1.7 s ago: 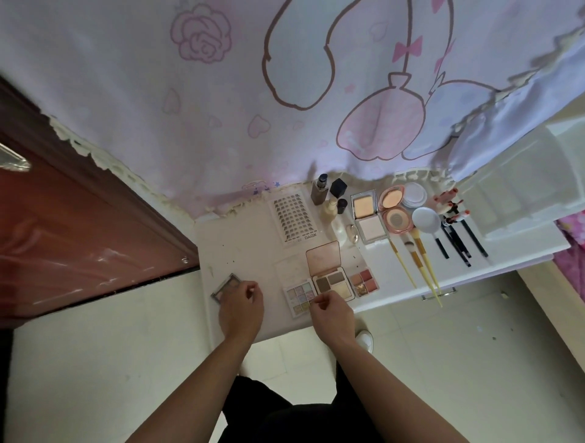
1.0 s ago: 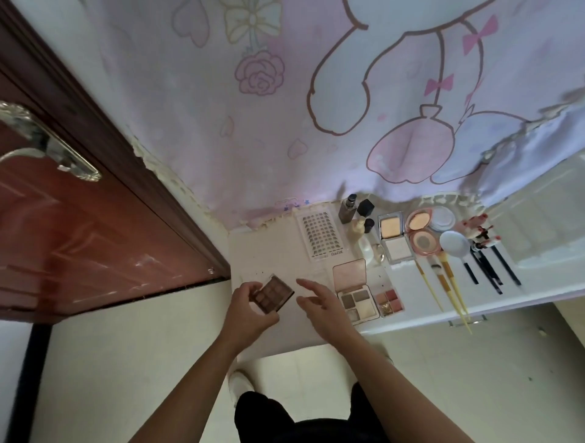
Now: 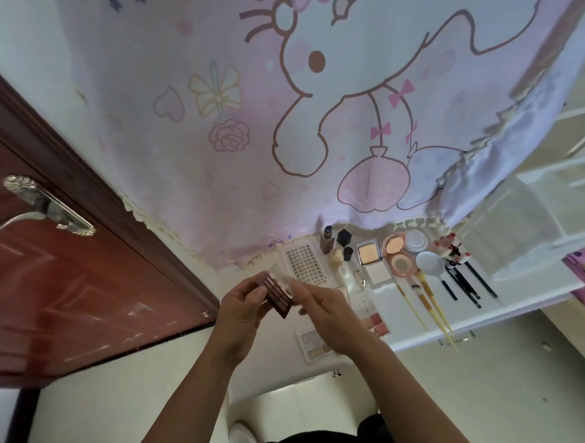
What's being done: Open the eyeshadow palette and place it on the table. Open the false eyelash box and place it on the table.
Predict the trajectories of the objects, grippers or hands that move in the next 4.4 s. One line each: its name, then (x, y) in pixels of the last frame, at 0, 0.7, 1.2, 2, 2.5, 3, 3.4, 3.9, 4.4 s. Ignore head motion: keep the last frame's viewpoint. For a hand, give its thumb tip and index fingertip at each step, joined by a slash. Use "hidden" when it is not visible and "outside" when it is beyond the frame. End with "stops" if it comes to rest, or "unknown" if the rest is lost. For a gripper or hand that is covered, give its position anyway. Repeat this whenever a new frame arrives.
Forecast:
brown nine-pan eyeshadow palette: (277, 295) (289, 301) (276, 339) (285, 355) stops
clear false eyelash box: (304, 266) (304, 266) (304, 266) (304, 266) (304, 266) (304, 262) (278, 272) (270, 274) (267, 245)
left hand: (267, 286)/(273, 277) (269, 307)/(277, 291) (270, 359)/(271, 351) (275, 363)/(274, 359) (277, 297)/(268, 293) (317, 275)/(278, 275) (284, 288)/(254, 284) (250, 285)/(255, 289) (240, 257)/(244, 256)
right hand: (294, 286)/(280, 278) (340, 261)/(319, 275) (300, 343)/(286, 340) (308, 363)/(298, 366) (333, 333)/(328, 329) (342, 333)/(339, 330) (311, 275)/(307, 267) (294, 283)/(295, 284) (288, 249)/(287, 248)

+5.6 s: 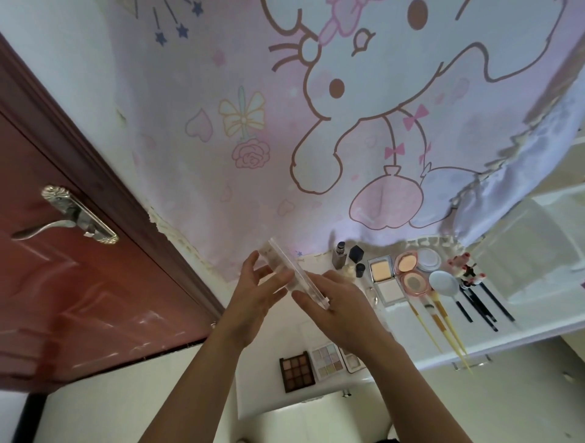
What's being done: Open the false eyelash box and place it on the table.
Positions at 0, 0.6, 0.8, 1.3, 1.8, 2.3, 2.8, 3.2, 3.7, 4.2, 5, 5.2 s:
clear false eyelash box: (292, 273) (285, 278) (291, 279) (286, 283) (283, 289) (292, 281) (282, 285) (289, 283) (285, 264) (281, 266) (274, 280) (269, 279)
left hand: (294, 275)/(266, 245) (290, 276)/(279, 255) (299, 286)/(283, 253) (291, 281)/(277, 256) (284, 282)/(270, 260) (259, 265)/(258, 255) (293, 292)/(286, 262) (283, 292)/(288, 273) (285, 264)/(256, 238) (293, 273)/(266, 231) (256, 272)/(279, 258) (240, 255)/(268, 250)
right hand: (297, 289)/(293, 266) (307, 290)/(291, 268) (314, 285)/(294, 267) (306, 284)/(285, 269) (304, 281)/(279, 286) (324, 272)/(313, 278) (312, 289)/(309, 294) (316, 293)/(317, 249) (305, 279)/(305, 263) (296, 287)/(286, 258) (323, 255)/(305, 255) (326, 259)/(318, 258)

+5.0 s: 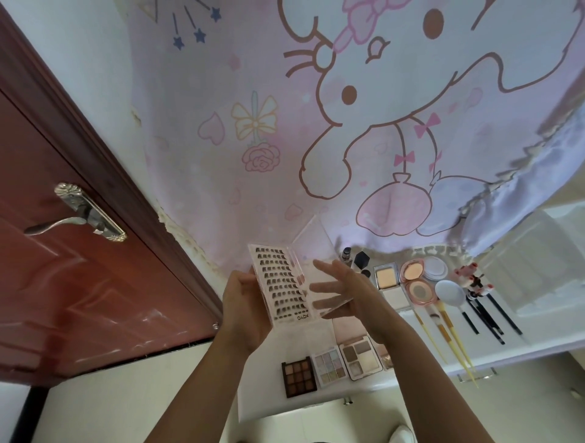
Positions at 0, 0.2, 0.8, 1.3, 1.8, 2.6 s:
clear false eyelash box: (281, 284) (275, 284) (251, 279) (256, 311) (287, 285) (296, 300)
left hand: (263, 276)/(286, 262) (247, 258)/(275, 254) (208, 256)/(235, 249) (230, 276)/(238, 263) (260, 274)/(260, 271) (267, 283)/(266, 279)
right hand: (331, 261)/(312, 261) (333, 265)/(325, 264) (302, 270)/(295, 273) (294, 285)/(284, 275) (311, 259)/(307, 260) (323, 277)/(316, 259)

